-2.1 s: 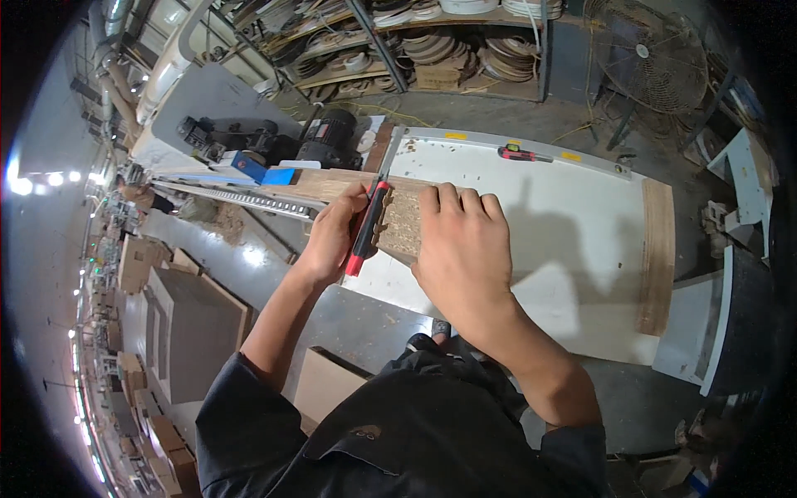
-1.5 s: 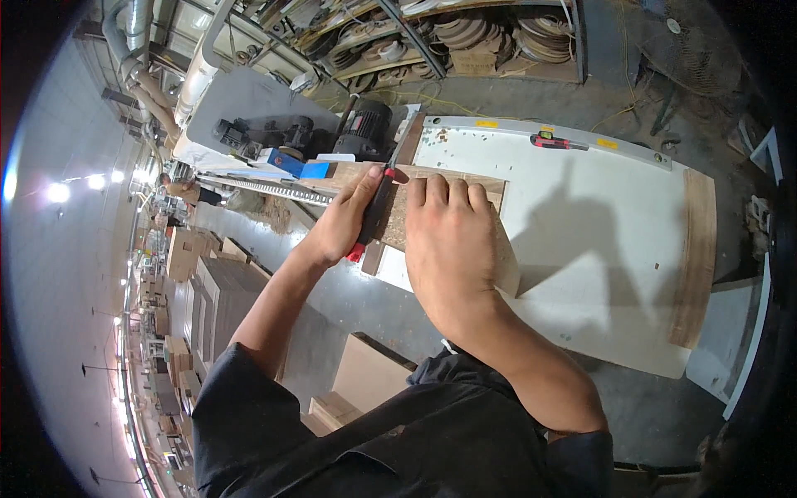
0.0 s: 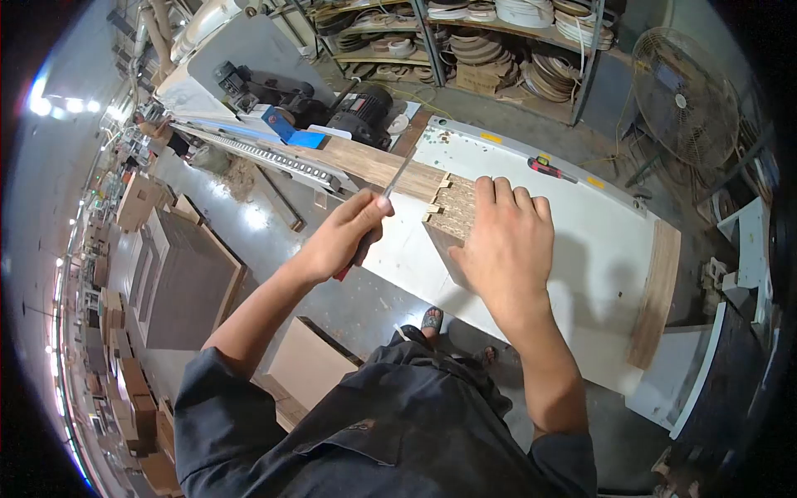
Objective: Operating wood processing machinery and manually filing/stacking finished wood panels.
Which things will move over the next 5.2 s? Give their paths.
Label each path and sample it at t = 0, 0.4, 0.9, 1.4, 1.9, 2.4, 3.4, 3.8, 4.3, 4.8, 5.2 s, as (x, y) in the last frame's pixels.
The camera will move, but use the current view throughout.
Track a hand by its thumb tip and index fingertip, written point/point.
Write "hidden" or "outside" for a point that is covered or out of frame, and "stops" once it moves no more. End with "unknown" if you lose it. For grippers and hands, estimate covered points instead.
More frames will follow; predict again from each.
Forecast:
metal file with red and black handle: (380, 205) (412, 236) (410, 234) (418, 210) (429, 195) (467, 162) (411, 243) stops
bundle of wood-grain panels: (458, 227) (462, 223) (463, 216) (457, 220) (456, 218) (467, 220) (485, 241) (492, 253) (375, 347) (314, 393) (270, 424)
left hand: (379, 194)/(383, 225) (402, 258)/(414, 213) (396, 254)/(412, 218) (397, 227)/(411, 195) (414, 208)/(428, 176) (438, 172)/(445, 150) (469, 292)/(475, 252) (458, 296)/(463, 266) (313, 387)/(317, 371) (307, 444)/(312, 438) (296, 476)/(300, 470)
right hand: (466, 240)/(485, 197) (467, 240)/(486, 198) (484, 216)/(486, 199) (484, 213)/(486, 200) (468, 237)/(487, 195) (478, 232)/(503, 177) (470, 261)/(500, 195) (495, 274)/(528, 206) (481, 259)/(489, 255) (322, 302)/(328, 290) (246, 353)/(253, 343)

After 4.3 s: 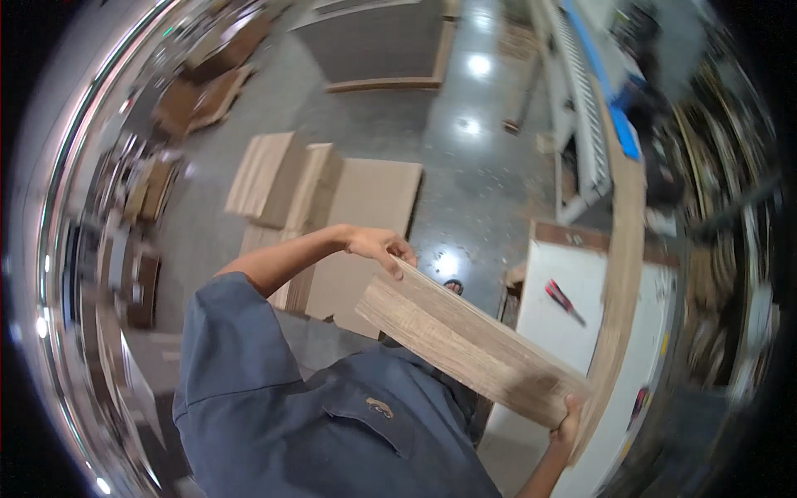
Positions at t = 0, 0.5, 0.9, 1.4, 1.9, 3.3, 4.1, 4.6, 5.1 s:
bundle of wood-grain panels: (471, 345) (401, 285) (333, 238) (309, 195) (312, 192) (319, 197) (324, 198) (320, 182) (320, 182)
left hand: (390, 287)/(405, 273) (304, 275)/(314, 273) (258, 269)/(267, 267) (268, 248)/(275, 251) (285, 233)/(288, 238) (289, 232)/(292, 240) (288, 231)/(294, 243) (296, 248)/(303, 256) (351, 256)/(359, 262)
right hand: (571, 395)/(571, 390) (490, 252)/(500, 243) (373, 165)/(387, 162) (311, 142)/(323, 141) (312, 152)/(323, 151) (321, 152)/(325, 153) (334, 176)/(333, 173) (319, 151)/(324, 141) (437, 229)/(447, 231)

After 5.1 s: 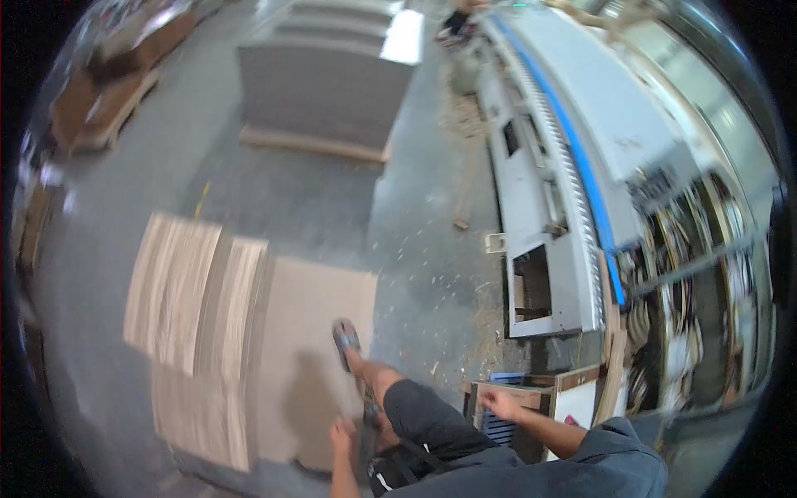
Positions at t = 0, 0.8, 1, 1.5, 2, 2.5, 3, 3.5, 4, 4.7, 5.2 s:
metal file with red and black handle: (570, 422) (570, 422) (570, 422) (573, 420) (588, 389) (584, 396) stops
second bundle of wood-grain panels: hidden (586, 478) (586, 478) (585, 476) (576, 482) (566, 486) (569, 489) (568, 483) (573, 487) (564, 488) (562, 486)
long wood-grain panel: hidden (628, 408) (628, 408) (628, 408) (628, 408) (610, 422) (591, 480) hidden hidden hidden hidden
long wood-grain panel: hidden hidden hidden hidden hidden hidden (664, 437) (664, 437) (664, 437) (638, 436) hidden
left hand: (339, 419)/(349, 423) (433, 404)/(422, 398) (520, 444)/(520, 433) (566, 436)/(578, 422) (595, 395)/(604, 380) (602, 416)/(596, 399) (578, 477)/(581, 461) (582, 438)/(596, 423) (594, 435)/(585, 428) (595, 445)/(591, 431) (606, 427)/(605, 424)
right hand: (478, 401)/(481, 396) (555, 493)/(565, 489) outside/(580, 497) (574, 488)/(591, 480) (570, 493)/(577, 493) (562, 487)/(567, 489) (564, 483)/(582, 484) (569, 492)/(577, 492) outside outside outside

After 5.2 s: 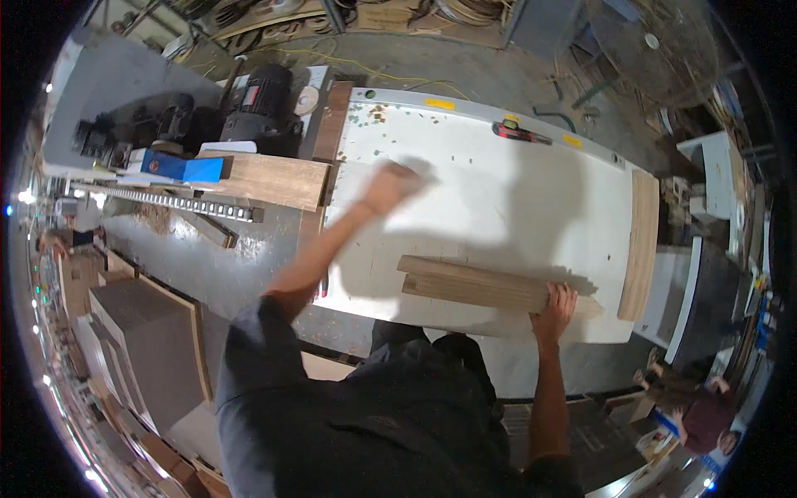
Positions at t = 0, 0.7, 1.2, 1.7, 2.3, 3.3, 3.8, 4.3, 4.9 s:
second bundle of wood-grain panels: (496, 288) (506, 289) (514, 290) (512, 285) (512, 283) (534, 288) (524, 282) (612, 289) (569, 295)
long wood-grain panel: (268, 179) (469, 223) hidden hidden hidden hidden hidden hidden hidden
left hand: (417, 200)/(417, 190) (492, 210)/(483, 201) (444, 274)/(436, 256) (404, 267)/(401, 242) (403, 270)/(406, 246) (458, 289)/(446, 250) (506, 302)/(506, 272) (520, 309)/(518, 262) (497, 306)/(498, 265)
right hand: (533, 309)/(552, 282) (528, 308)/(549, 278) (546, 308)/(568, 282) (572, 309)/(599, 278) (572, 307)/(582, 286) (571, 309)/(592, 282) (572, 305)/(585, 277) (653, 338)/(678, 294) (606, 372)/(629, 320)

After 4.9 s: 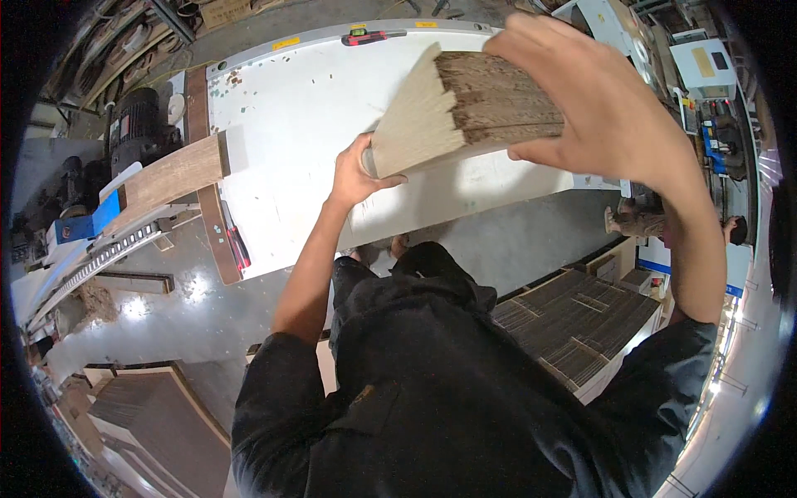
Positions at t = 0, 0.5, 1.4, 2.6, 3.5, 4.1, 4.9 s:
metal file with red and black handle: (235, 240) (235, 240) (288, 148) (357, 78) (447, 118) (437, 116) (438, 83)
second bundle of wood-grain panels: (455, 110) (441, 103) (431, 104) (453, 97) (423, 92) (420, 88) (438, 82)
left hand: (404, 179)/(384, 139) (332, 192)/(312, 173) (258, 141)/(297, 135) (344, 108)/(325, 103) (425, 176)/(380, 127) (416, 175)/(365, 121) (416, 128)/(371, 79)
right hand: (530, 135)/(497, 46) (476, 143)/(479, 43) (452, 134)/(465, 62) (464, 75)/(465, 57) (442, 117)/(458, 53) (441, 113)/(456, 49) (465, 65)/(461, 49)

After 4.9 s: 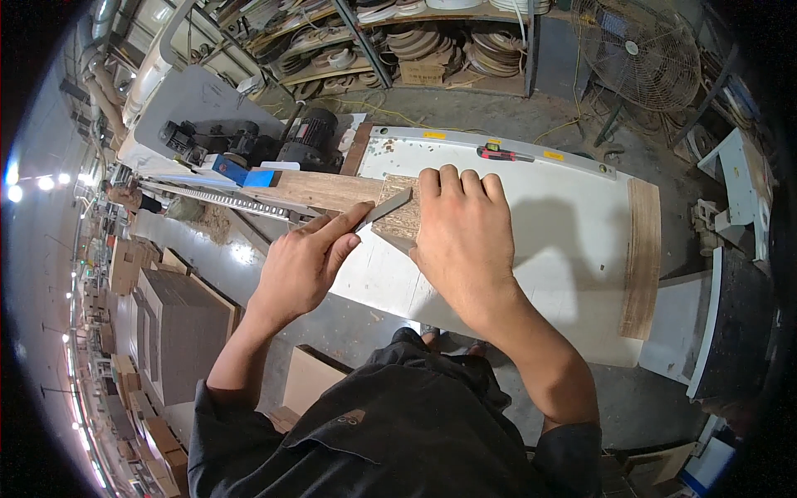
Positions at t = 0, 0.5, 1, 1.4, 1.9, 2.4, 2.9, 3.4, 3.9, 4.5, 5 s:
metal file with red and black handle: (374, 215) (375, 221) (377, 217) (367, 184) (365, 163) (383, 208) (376, 247) (389, 182) (388, 172) (380, 166) (375, 273)
second bundle of wood-grain panels: (406, 214) (406, 211) (412, 216) (406, 222) (407, 215) (416, 223) (415, 225) (417, 231) (417, 229) (423, 223) (425, 222)
left hand: (359, 236)/(364, 202) (355, 246)/(364, 210) (354, 240)/(364, 205) (355, 207)/(360, 176) (355, 181)/(369, 147) (364, 220)/(401, 196) (349, 254)/(399, 239) (393, 185)/(373, 186) (390, 172)/(371, 179) (381, 177)/(391, 154) (400, 301)/(414, 297)
right hand: (436, 207)/(437, 194) (430, 237)/(439, 192) (430, 236)/(440, 190) (428, 249)/(439, 205) (438, 229)/(438, 197) (429, 246)/(442, 193) (426, 243)/(441, 192) (430, 254)/(444, 192) (430, 252)/(444, 190) (437, 245)/(447, 193) (437, 247)/(447, 187)

